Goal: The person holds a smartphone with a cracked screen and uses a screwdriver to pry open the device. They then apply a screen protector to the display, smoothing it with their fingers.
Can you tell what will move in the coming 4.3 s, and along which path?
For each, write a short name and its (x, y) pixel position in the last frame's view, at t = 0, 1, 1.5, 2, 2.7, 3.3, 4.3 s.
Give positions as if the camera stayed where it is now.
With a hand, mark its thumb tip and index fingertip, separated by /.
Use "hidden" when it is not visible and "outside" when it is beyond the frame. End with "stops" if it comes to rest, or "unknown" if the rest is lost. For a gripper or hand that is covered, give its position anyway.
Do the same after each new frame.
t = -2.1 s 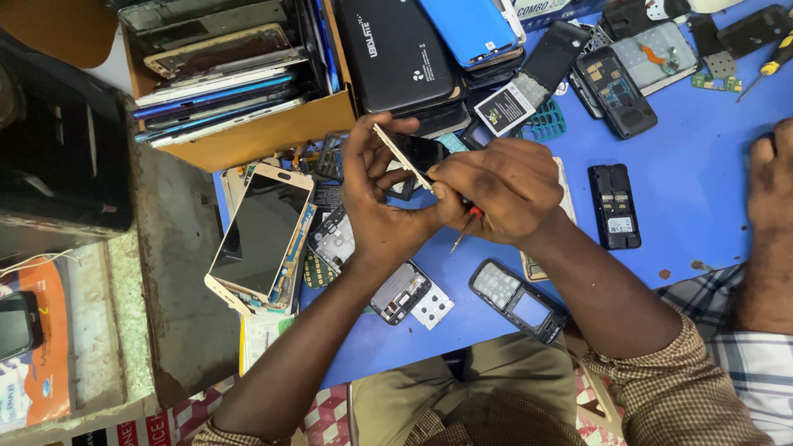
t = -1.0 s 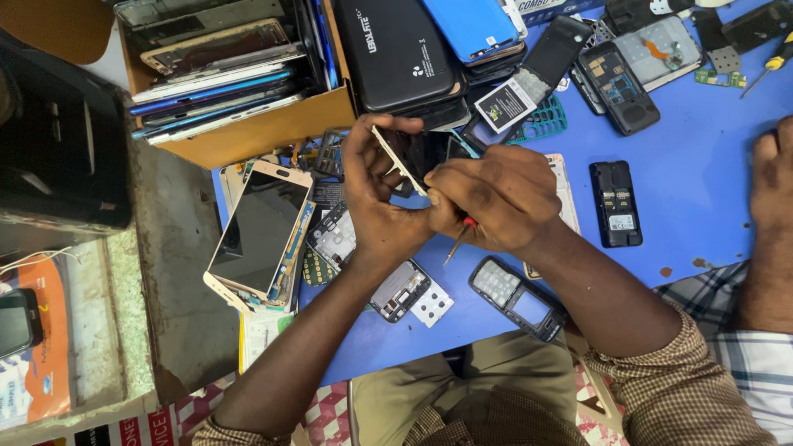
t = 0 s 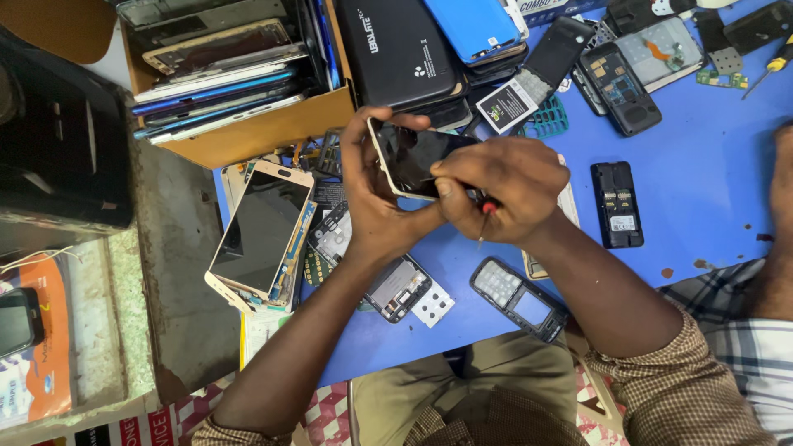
cracked smartphone with gold frame: (419, 161) (407, 174) (415, 140) (429, 148) (432, 154) (429, 163) (387, 149)
red-handled screwdriver: (488, 209) (493, 116) (468, 126) (459, 130) (457, 133) (455, 133) (494, 99)
left hand: (460, 193)/(387, 116) (395, 219)/(409, 82) (452, 195)/(385, 83) (454, 206)/(407, 92) (459, 214)/(416, 99) (459, 217)/(419, 105) (415, 168)/(333, 84)
right hand: (445, 171)/(445, 166) (451, 121)/(451, 122) (441, 157)/(427, 129) (456, 199)/(430, 129) (458, 211)/(428, 132) (454, 217)/(420, 137) (449, 119)/(446, 77)

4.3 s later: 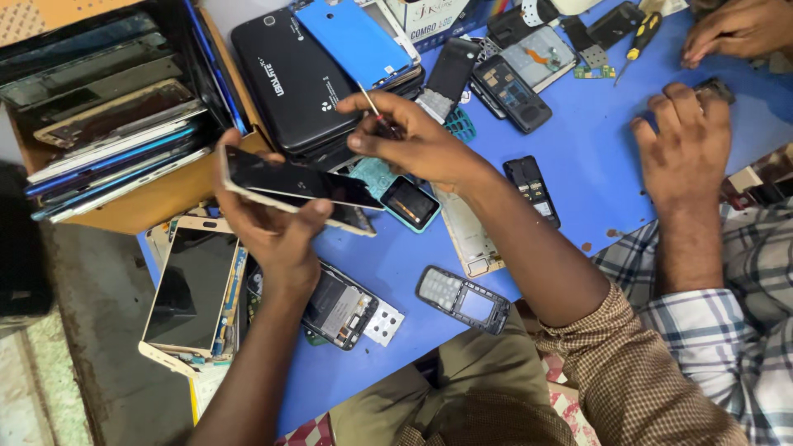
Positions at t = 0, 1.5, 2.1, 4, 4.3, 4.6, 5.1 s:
cracked smartphone with gold frame: (297, 188) (317, 193) (339, 203) (277, 205) (294, 204) (305, 204) (314, 207)
red-handled screwdriver: (387, 124) (332, 263) stops
left hand: (327, 200)/(232, 141) (351, 210)/(280, 131) (361, 224)/(301, 129) (244, 199)/(275, 128) (263, 196)/(297, 135) (277, 193)/(310, 136) (293, 195)/(321, 135)
right hand: (355, 149)/(345, 113) (370, 236)/(334, 177) (372, 253)/(338, 189) (378, 153)/(363, 118) (507, 19)/(533, 24) (479, 78)/(478, 58) (460, 84)/(453, 72)

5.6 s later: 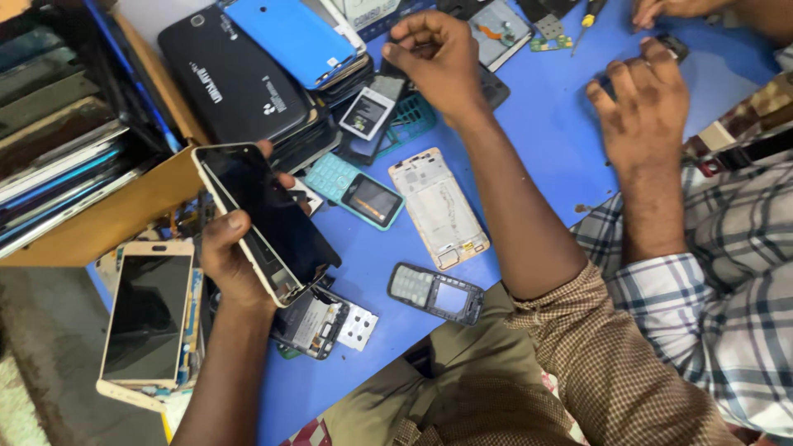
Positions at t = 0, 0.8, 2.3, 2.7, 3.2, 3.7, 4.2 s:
cracked smartphone with gold frame: (264, 221) (258, 217) (175, 220) (149, 222) (161, 220) (167, 211) (182, 216)
teal keypad phone: (354, 191) (354, 191) (354, 191) (354, 191) (358, 194) (319, 227) (319, 227)
left hand: (238, 216)/(263, 147) (230, 214)/(251, 144) (161, 238)/(135, 156) (153, 231)/(62, 189) (163, 227)/(79, 181) (178, 222)/(99, 178) (184, 220)/(107, 177)
right hand: (384, 49)/(393, 33) (393, 64)/(378, 24) (381, 65)/(371, 62) (308, 164)/(307, 145) (332, 200)/(312, 173) (328, 198)/(301, 184) (293, 207)/(273, 202)

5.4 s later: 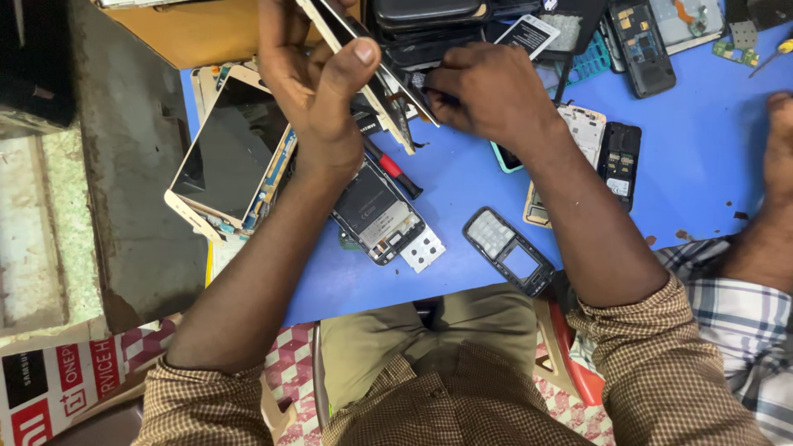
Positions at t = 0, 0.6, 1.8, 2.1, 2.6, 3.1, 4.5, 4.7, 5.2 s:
red-handled screwdriver: (389, 166) (389, 166) (389, 166) (389, 166) (394, 165) (495, 112) hidden (415, 170) (415, 170)
left hand: (363, 49)/outside (361, 44)/outside (369, 52)/(333, 6) (361, 55)/(327, 12) (357, 49)/outside (365, 48)/outside (376, 48)/outside (374, 48)/outside (366, 49)/outside
right hand: (436, 103)/(432, 86) (441, 110)/(424, 97) (455, 97)/(441, 84) (578, 39)/(564, 45) (396, 191)/(388, 159) (509, 121)/(505, 104) (441, 97)/(431, 74) (453, 100)/(437, 68) (482, 39)/(480, 34)

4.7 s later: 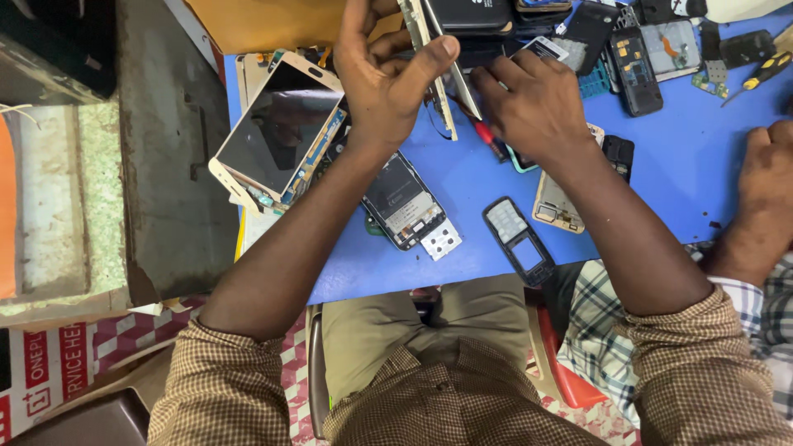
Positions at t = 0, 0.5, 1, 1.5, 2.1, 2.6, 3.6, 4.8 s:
cracked smartphone with gold frame: (440, 56) (433, 55) (434, 48) (421, 62) (450, 86) (467, 103) (491, 128) (497, 157)
black screen protector sheet with gold print: hidden hidden (491, 123) (546, 121) (556, 169) (541, 182) (560, 185) (617, 154)
left hand: (446, 43)/outside (438, 45)/outside (437, 36)/outside (419, 42)/outside (400, 77)/(491, 6) (435, 26)/(517, 29) (477, 80)/(543, 72) (479, 119)/(539, 116)
right hand: (488, 107)/(478, 77) (528, 52)/(529, 47) (520, 101)/(532, 73) (541, 123)/(548, 112) (566, 116)/(601, 56) (552, 125)/(562, 104) (579, 117)/(593, 99) (604, 132)/(649, 88)

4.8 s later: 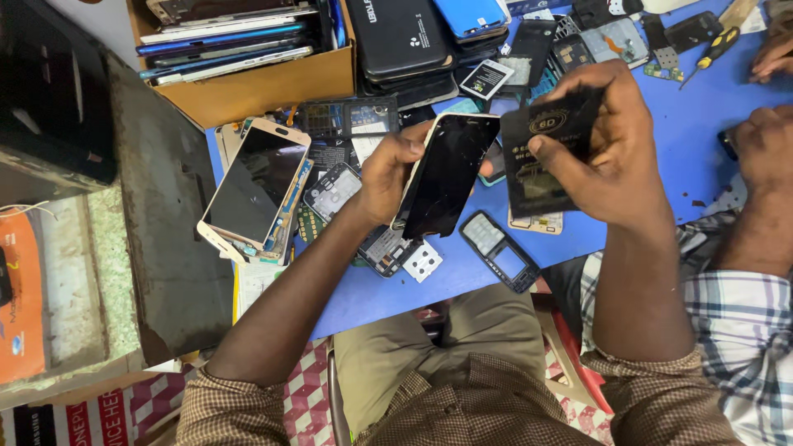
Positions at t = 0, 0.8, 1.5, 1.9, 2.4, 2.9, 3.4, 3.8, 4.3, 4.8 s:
cracked smartphone with gold frame: (446, 173) (464, 177) (464, 171) (467, 166) (466, 159) (463, 163) (473, 167) (478, 174) (482, 183) (481, 174)
black screen protector sheet with gold print: (549, 155) (503, 126) (518, 117) (612, 150) (547, 230) stops
left hand: (419, 142)/(479, 128) (477, 153)/(488, 124) (466, 144)/(491, 134) (450, 132)/(486, 138) (441, 113)/(491, 134) (437, 117)/(493, 128) (450, 125)/(499, 131) (453, 134)/(492, 133) (458, 144)/(489, 148) (451, 132)/(495, 160)
right hand: (534, 136)/(562, 91) (553, 121)/(509, 103) (538, 121)/(518, 97) (592, 114)/(595, 93) (534, 183)/(546, 162) (534, 186)/(543, 166) (529, 186)/(537, 168) (537, 173)/(538, 165) (523, 176)/(522, 178) (528, 170)/(527, 165)

